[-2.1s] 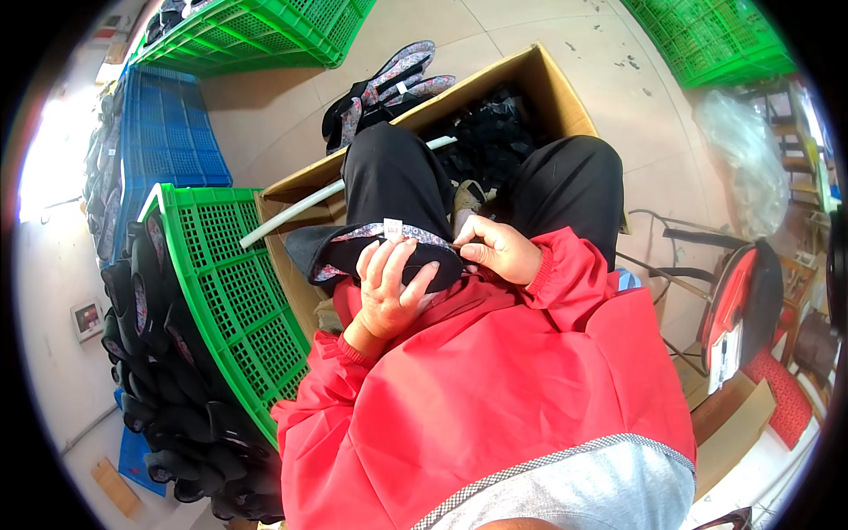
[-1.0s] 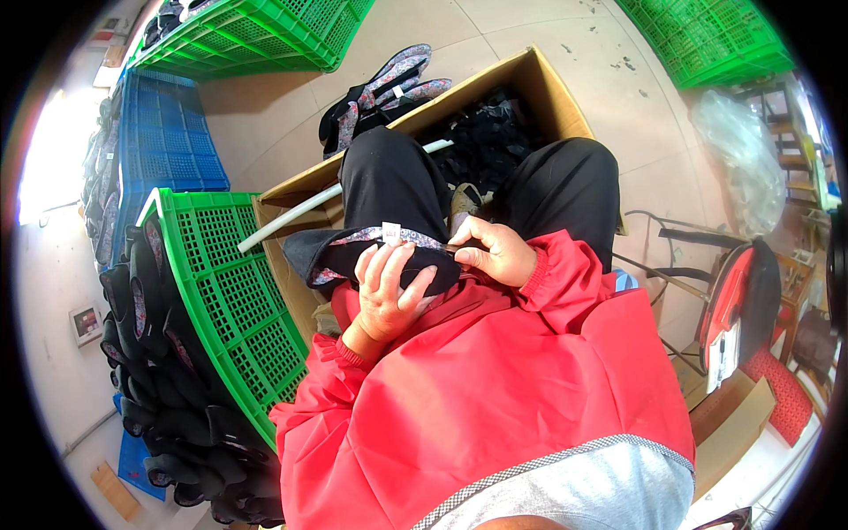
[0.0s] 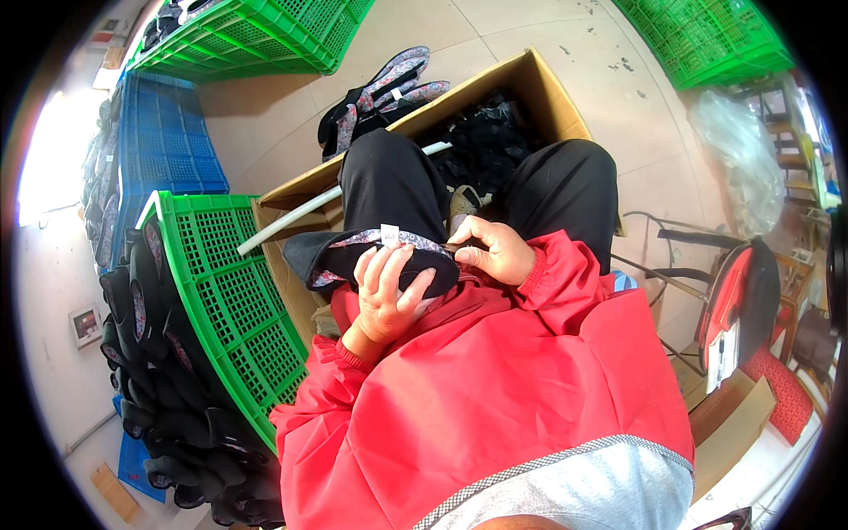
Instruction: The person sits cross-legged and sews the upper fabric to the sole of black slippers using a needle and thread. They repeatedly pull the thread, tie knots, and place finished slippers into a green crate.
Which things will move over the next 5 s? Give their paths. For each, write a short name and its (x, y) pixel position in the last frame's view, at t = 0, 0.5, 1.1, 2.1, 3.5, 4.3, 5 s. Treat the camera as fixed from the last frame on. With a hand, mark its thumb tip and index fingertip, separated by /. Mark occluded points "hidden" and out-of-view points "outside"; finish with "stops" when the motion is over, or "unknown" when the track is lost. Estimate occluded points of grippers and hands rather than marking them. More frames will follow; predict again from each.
black slipper with floral lining: (371, 260) (370, 259) (369, 257) (368, 258) (370, 241) (365, 259) (367, 248)
small metal thread snips: (454, 246) (456, 245) (453, 238) (458, 245) (473, 216) (488, 208) (466, 226)
left hand: (434, 286)/(430, 272) (432, 289)/(430, 273) (434, 289)/(432, 270) (432, 287)/(431, 266) (442, 287)/(451, 266) (439, 293)/(439, 267) (406, 272)/(394, 255)
right hand: (455, 256)/(453, 247) (453, 257)/(451, 247) (438, 254)/(437, 241) (459, 255)/(454, 250) (460, 235)/(462, 235) (467, 220)/(462, 201) (439, 247)/(433, 229)

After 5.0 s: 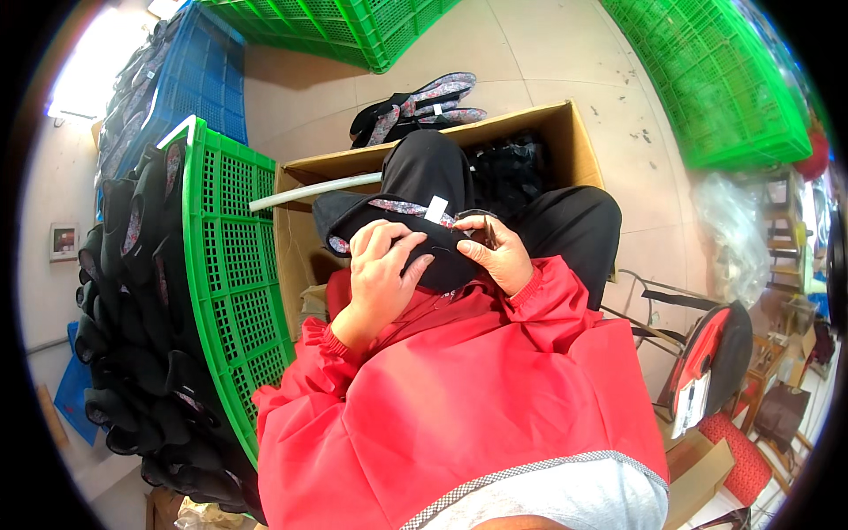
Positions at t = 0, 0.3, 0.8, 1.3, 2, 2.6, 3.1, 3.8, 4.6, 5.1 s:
black slipper with floral lining: (395, 228) (379, 225) (421, 243) (400, 227) (402, 225) (401, 225) (402, 223) (403, 224) (400, 203) (409, 211)
small metal thread snips: (489, 232) (490, 232) (492, 237) (508, 218) (486, 243) (477, 239) (476, 238) (482, 241) (490, 219) (485, 225)
left hand: (425, 259)/(420, 239) (441, 242)/(440, 232) (421, 229)/(427, 222) (443, 269)/(450, 257) (443, 269)/(450, 257) (442, 269)/(449, 257) (444, 267)/(449, 256) (442, 262)/(449, 253) (416, 218)/(416, 206) (400, 203)/(403, 198)
right hand: (461, 245)/(458, 228) (461, 246)/(459, 227) (466, 252)/(466, 235) (491, 216)/(485, 225) (483, 252)/(480, 239) (478, 246)/(476, 239) (477, 244)/(475, 239) (465, 257)/(464, 227) (474, 219)/(456, 220) (452, 237)/(461, 201)

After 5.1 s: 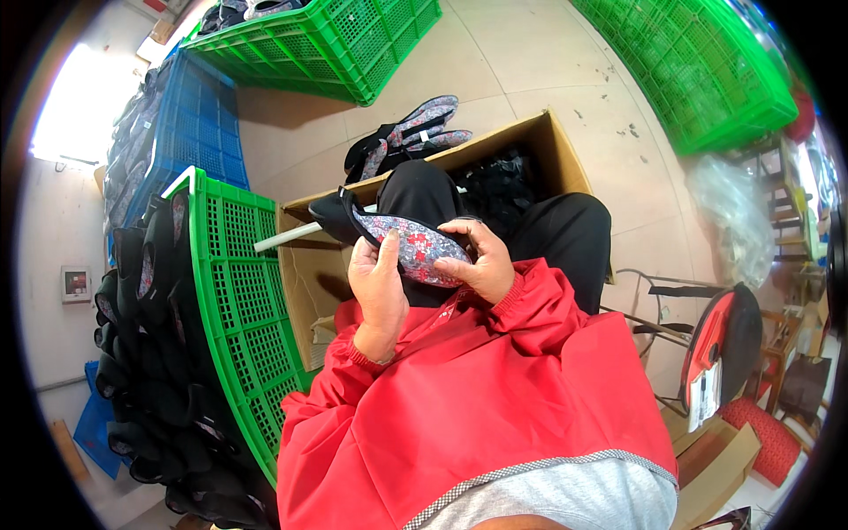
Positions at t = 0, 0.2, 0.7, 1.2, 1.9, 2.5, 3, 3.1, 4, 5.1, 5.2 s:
black slipper with floral lining: (398, 241) (399, 243) (399, 247) (399, 247) (400, 247) (488, 186) (472, 250) (457, 258) (430, 241) (404, 238) (412, 242)
small metal thread snips: (470, 246) (473, 240) (503, 216) (474, 251) (469, 244) hidden hidden hidden (439, 198) (455, 206) (443, 215)
left hand: (388, 234)/(391, 229) (388, 235)/(392, 232) (385, 241)/(391, 239) (385, 241)/(391, 243) (388, 241)/(392, 245) (498, 205)/(490, 188) (455, 232)/(463, 239) (436, 240)/(439, 249) (409, 245)/(409, 256) (367, 239)/(358, 235) (379, 243)/(372, 226)
right hand: (440, 261)/(446, 226) (441, 245)/(445, 237) (496, 209)/(479, 218) (475, 257)/(471, 255) (476, 237)/(470, 235) (533, 230)/(545, 210) (481, 267)/(483, 245) (457, 276)/(457, 255) (415, 217)/(424, 217) (441, 226)/(446, 198) (431, 227)/(443, 212)

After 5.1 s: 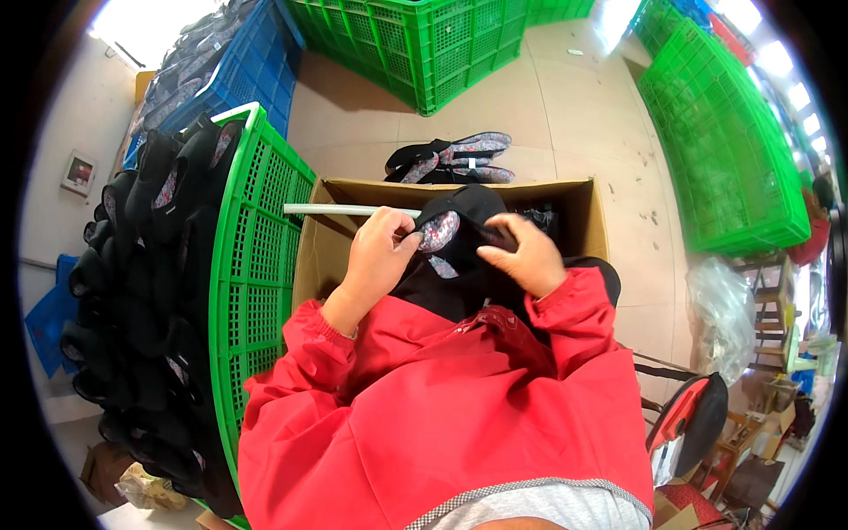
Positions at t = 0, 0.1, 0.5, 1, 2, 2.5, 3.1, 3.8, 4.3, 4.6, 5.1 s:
black slipper with floral lining: (450, 249) (457, 255) (457, 247) (443, 241) (453, 235) (523, 256) (530, 250) (473, 202) (55, 162) (100, 217) hidden
small metal thread snips: (504, 236) (489, 241) (480, 237) (456, 238) hidden hidden (568, 189) (578, 220) (557, 238) (540, 247) (521, 269)
left hand: (417, 239)/(410, 232) (428, 246)/(428, 228) (441, 244)/(449, 225) (417, 219)/(415, 212) (412, 233)/(399, 208) (518, 343)/(518, 307) (505, 328)/(506, 264) (432, 258)/(422, 222) (75, 173)/(87, 163) (111, 215)/(130, 203) (103, 212)/(117, 211)
right hand: (487, 250)/(497, 226) (476, 248)/(489, 238) (472, 246)/(485, 241) (450, 250)/(461, 242) (512, 246)/(511, 228) (538, 201)/(528, 192) (544, 189)/(542, 183) (558, 206)/(561, 186) (538, 236)/(540, 225) (522, 244)/(524, 234) (502, 271)/(500, 265)

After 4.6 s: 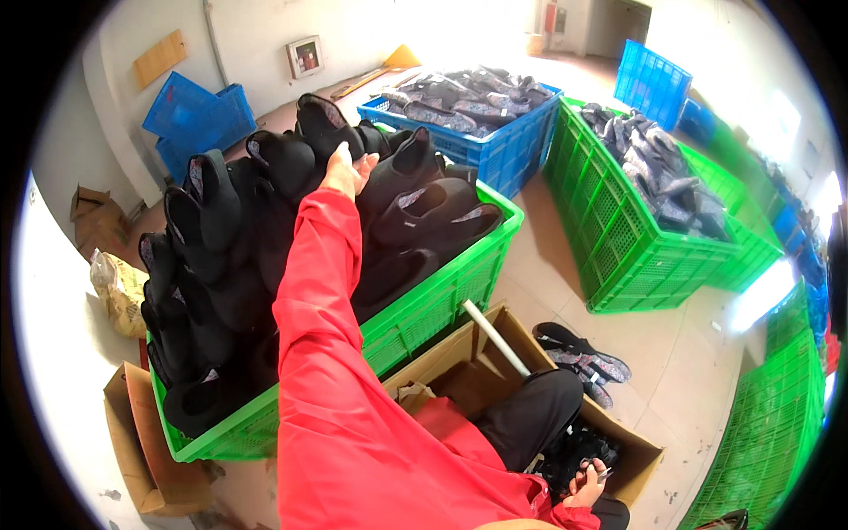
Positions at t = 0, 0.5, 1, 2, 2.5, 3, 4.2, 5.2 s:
black slipper with floral lining: (578, 372) (578, 372) (578, 372) (571, 377) (593, 322) (535, 472) (521, 463) (535, 467)
small metal thread snips: (600, 476) (573, 480) (560, 477) (554, 480) (575, 484) (570, 491) (563, 484) (565, 477)
left hand: (340, 141)/(363, 154) (342, 133)/(351, 147) (559, 312)/(557, 307) (555, 339)/(554, 337) (560, 298)/(565, 292) (562, 472)/(570, 470) (564, 471)/(565, 468) (587, 461)/(583, 461)
right hand: (592, 465)/(598, 459) (560, 472)/(562, 467) (547, 476)/(548, 468) (543, 477)/(545, 469) (565, 478)/(569, 471) (552, 489)/(576, 462) (545, 476)/(564, 464) (571, 483)/(560, 483)

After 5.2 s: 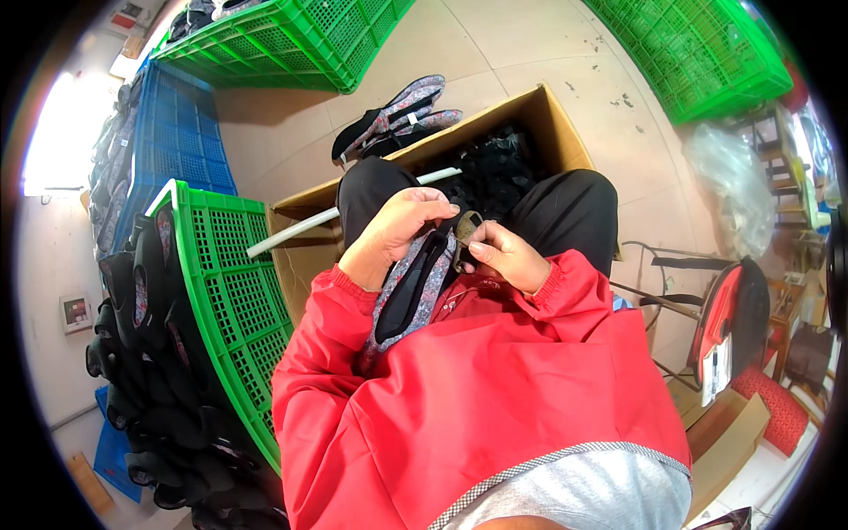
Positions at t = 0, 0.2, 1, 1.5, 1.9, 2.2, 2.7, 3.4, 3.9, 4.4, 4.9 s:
small metal thread snips: (461, 244) (460, 238) (460, 234) (463, 232) (487, 217) (475, 238) (460, 257) (443, 261) (439, 255) (463, 243) (462, 241)
left hand: (454, 208)/(449, 214) (458, 210)/(452, 218) (463, 213)/(458, 220) (466, 213)/(462, 221) (444, 199)/(443, 194) (426, 241)/(433, 229) (428, 256)/(431, 242) (422, 266)/(418, 265) (430, 265)/(425, 263) (423, 205)/(435, 181) (428, 242)/(440, 229)
right hand: (472, 243)/(470, 250) (467, 239)/(467, 245) (463, 237)/(470, 241) (467, 234)/(474, 239) (495, 218)/(495, 225) (486, 238)/(481, 245) (469, 257)/(466, 261) (438, 272)/(448, 256) (436, 262)/(444, 249) (474, 241)/(462, 237) (472, 240)/(460, 238)

